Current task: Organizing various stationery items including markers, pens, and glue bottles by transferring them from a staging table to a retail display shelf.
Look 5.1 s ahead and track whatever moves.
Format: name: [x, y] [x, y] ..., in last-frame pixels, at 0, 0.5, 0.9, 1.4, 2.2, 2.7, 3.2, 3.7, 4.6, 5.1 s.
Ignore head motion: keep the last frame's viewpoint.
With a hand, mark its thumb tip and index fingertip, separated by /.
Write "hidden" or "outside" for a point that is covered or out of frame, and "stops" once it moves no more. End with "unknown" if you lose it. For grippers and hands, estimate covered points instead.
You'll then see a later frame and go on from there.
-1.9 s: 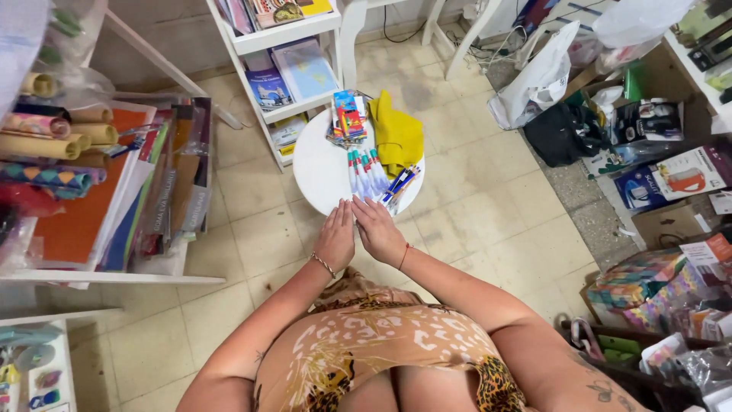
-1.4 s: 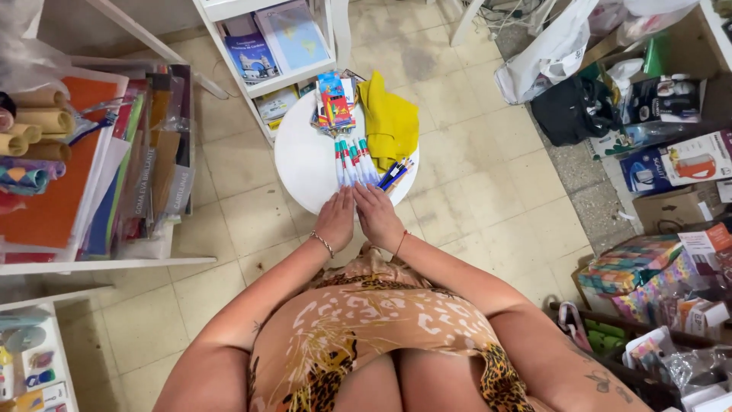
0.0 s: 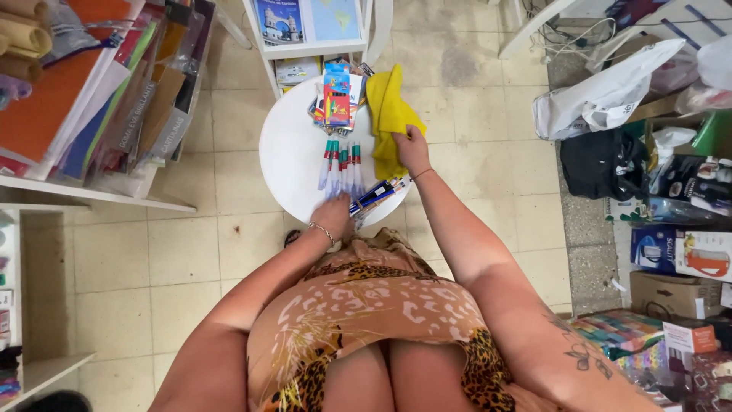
yellow cloth: [391, 117] [426, 107] [397, 119] [430, 108] [399, 125] [390, 126] [379, 134] [379, 134] hidden hidden
bundle of blue and black pens: [369, 197] [369, 195] [369, 174] [395, 168] [345, 148] [324, 157] [188, 213] outside outside outside
left hand: [353, 221]/[347, 204] [356, 219]/[351, 205] [373, 161]/[372, 161] [398, 166]/[403, 163] [343, 162]/[352, 161] [318, 176]/[330, 170] [206, 229]/[195, 216] [7, 358]/outside outside outside
right hand: [393, 130]/[398, 127] [437, 130]/[441, 120] [415, 150]/[435, 120] [449, 133]/[455, 118] [385, 151]/[390, 131] [373, 133]/[378, 134] [211, 245]/[200, 225] [4, 394]/outside outside outside

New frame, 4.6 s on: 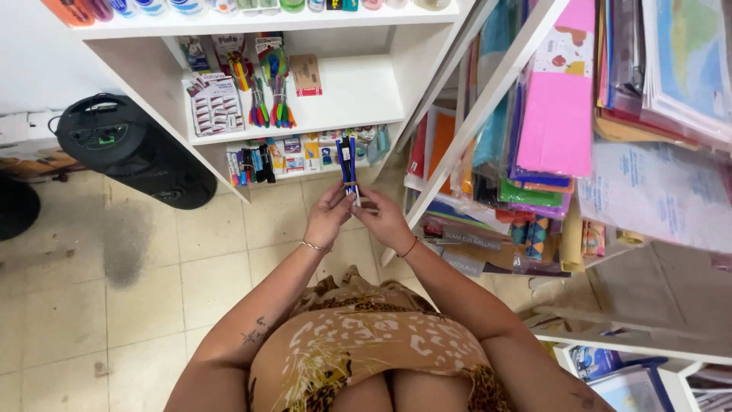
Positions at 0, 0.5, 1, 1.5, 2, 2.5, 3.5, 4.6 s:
bundle of blue and black pens: [348, 169] [344, 137] [351, 105] [360, 91] [364, 89] [370, 96] stops
bundle of multicolored pens: [280, 103] [280, 103] [280, 103] [280, 103] [280, 103] [283, 91] [290, 109] [341, 90]
left hand: [355, 194]/[343, 180] [348, 151]/[337, 140] [351, 115]/[346, 109] [359, 100]/[359, 90] [364, 106]/[365, 93] [298, 98]/[296, 86] [294, 124]/[288, 109] [342, 109]/[339, 97]
right hand: [349, 208]/[356, 183] [344, 161]/[351, 142] [351, 119]/[358, 107] [362, 106]/[363, 95] [366, 102]/[367, 90] [314, 99]/[317, 93] [297, 115]/[295, 109] [347, 106]/[347, 97]

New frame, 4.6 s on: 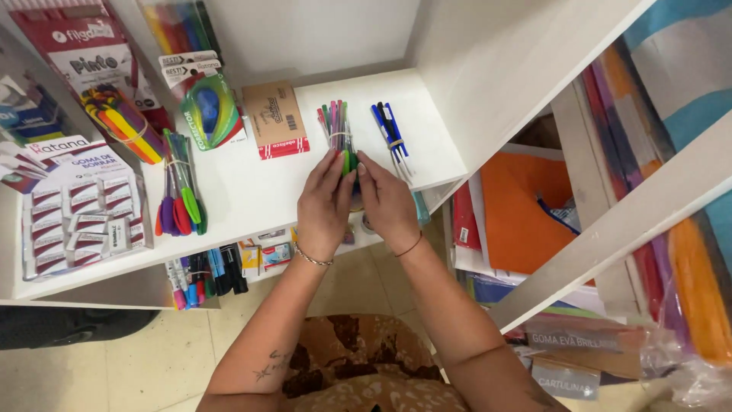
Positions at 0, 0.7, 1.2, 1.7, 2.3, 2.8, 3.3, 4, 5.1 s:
bundle of multicolored pens: [340, 137] [346, 143] [354, 141] [359, 142] [359, 142] [359, 142] [359, 142] [357, 134] [360, 139]
bundle of multicolored pens: [178, 183] [178, 183] [178, 183] [178, 177] [193, 193] [288, 161] [327, 151] [325, 146] [320, 141]
left hand: [350, 174]/[342, 153] [356, 175]/[349, 152] [342, 183]/[337, 163] [170, 215]/[160, 194] [182, 238]/[178, 221] [291, 225]/[283, 199] [329, 193]/[328, 168] [338, 194]/[341, 174] [378, 185]/[375, 162]
right hand: [360, 169]/[357, 150] [397, 157]/[403, 140] [371, 167]/[372, 151] [191, 230]/[172, 202] [204, 253]/[185, 218] [282, 228]/[283, 204] [322, 196]/[326, 170] [357, 178]/[355, 158] [406, 166]/[402, 147]

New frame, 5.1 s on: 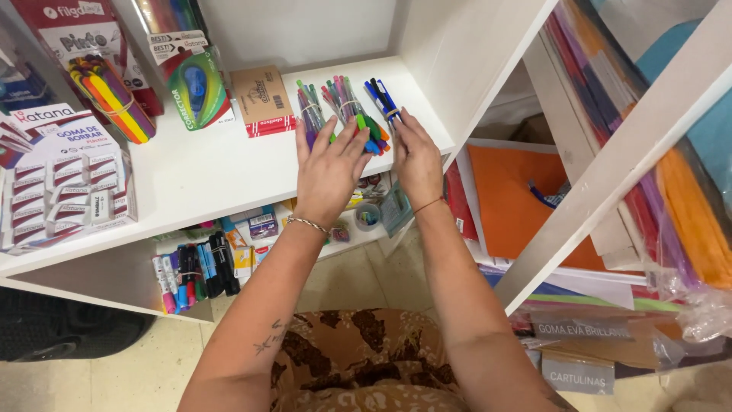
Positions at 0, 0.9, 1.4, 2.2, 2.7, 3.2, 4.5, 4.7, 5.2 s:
left hand: [371, 152]/[367, 129] [322, 165]/[326, 121] [407, 268]/[431, 139] unknown
right hand: [398, 138]/[393, 119] [335, 155]/[325, 121] [484, 237]/[449, 115] unknown

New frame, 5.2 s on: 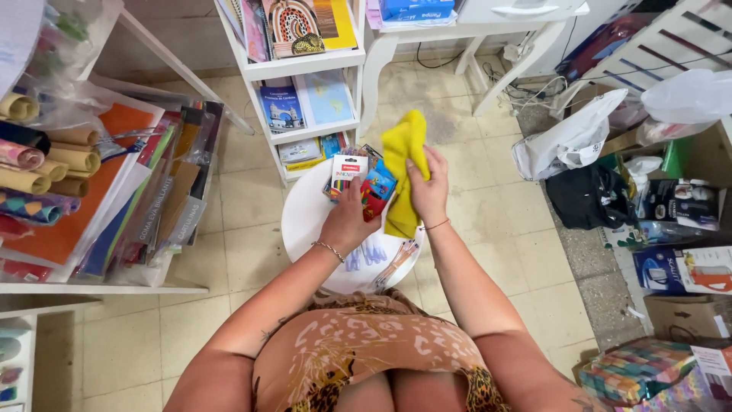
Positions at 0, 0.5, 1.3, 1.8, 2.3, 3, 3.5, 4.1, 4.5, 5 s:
yellow cloth: [404, 166] [392, 221] [392, 188] [396, 201] stops
red and blue colored pencil boxes: [376, 189] [371, 176] [337, 209] [269, 252] [64, 383] outside outside outside outside outside
left hand: [380, 222]/[358, 181] [381, 202]/[349, 164] [353, 239]/[308, 205] [280, 288]/[226, 265] outside outside outside outside outside outside
right hand: [410, 161]/[420, 146] [388, 194]/[383, 180] [376, 204]/[386, 184] [290, 244]/[290, 238] outside outside outside outside outside outside

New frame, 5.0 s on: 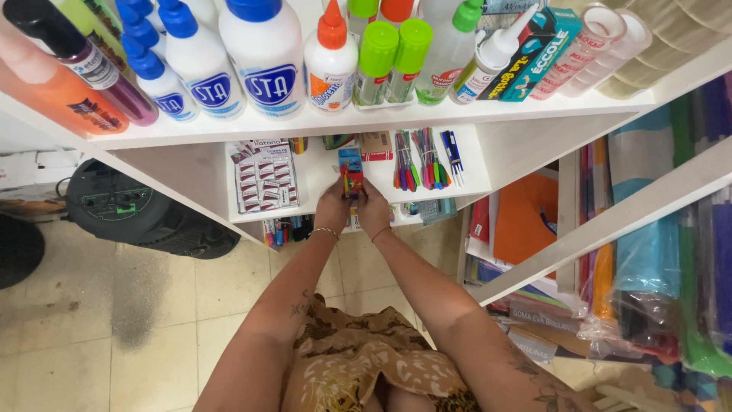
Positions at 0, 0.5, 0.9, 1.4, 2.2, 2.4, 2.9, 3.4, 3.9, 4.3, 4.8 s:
left hand: [354, 200]/[345, 175] [338, 219]/[340, 191] [366, 275]/[384, 241] outside outside outside outside outside outside outside outside
right hand: [359, 190]/[362, 176] [353, 208]/[349, 188] [376, 273]/[382, 242] outside outside outside outside outside outside outside outside

